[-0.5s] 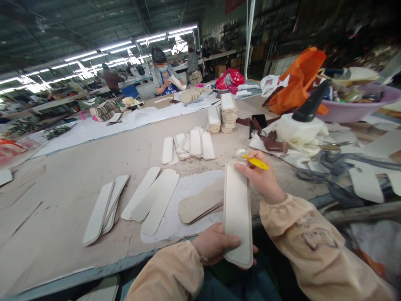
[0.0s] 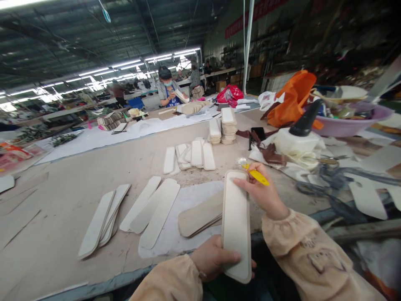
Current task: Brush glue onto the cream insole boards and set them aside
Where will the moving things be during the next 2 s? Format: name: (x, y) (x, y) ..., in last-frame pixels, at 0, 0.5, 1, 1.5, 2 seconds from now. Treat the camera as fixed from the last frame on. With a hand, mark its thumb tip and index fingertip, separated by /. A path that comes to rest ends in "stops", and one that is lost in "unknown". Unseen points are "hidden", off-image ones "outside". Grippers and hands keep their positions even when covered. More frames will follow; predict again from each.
cream insole board: (236, 224) (233, 221) (228, 221) (226, 225) (228, 225)
yellow-handled glue brush: (256, 174) (255, 174) (240, 180) (229, 190) (242, 173)
left hand: (243, 256)/(250, 256) (235, 234)/(243, 244) (232, 237)/(233, 237) (232, 236)/(231, 235) (233, 238)/(232, 240)
right hand: (236, 180)/(249, 172) (236, 178)/(248, 171) (230, 181)/(235, 178) (219, 204)/(224, 193) (233, 181)/(235, 175)

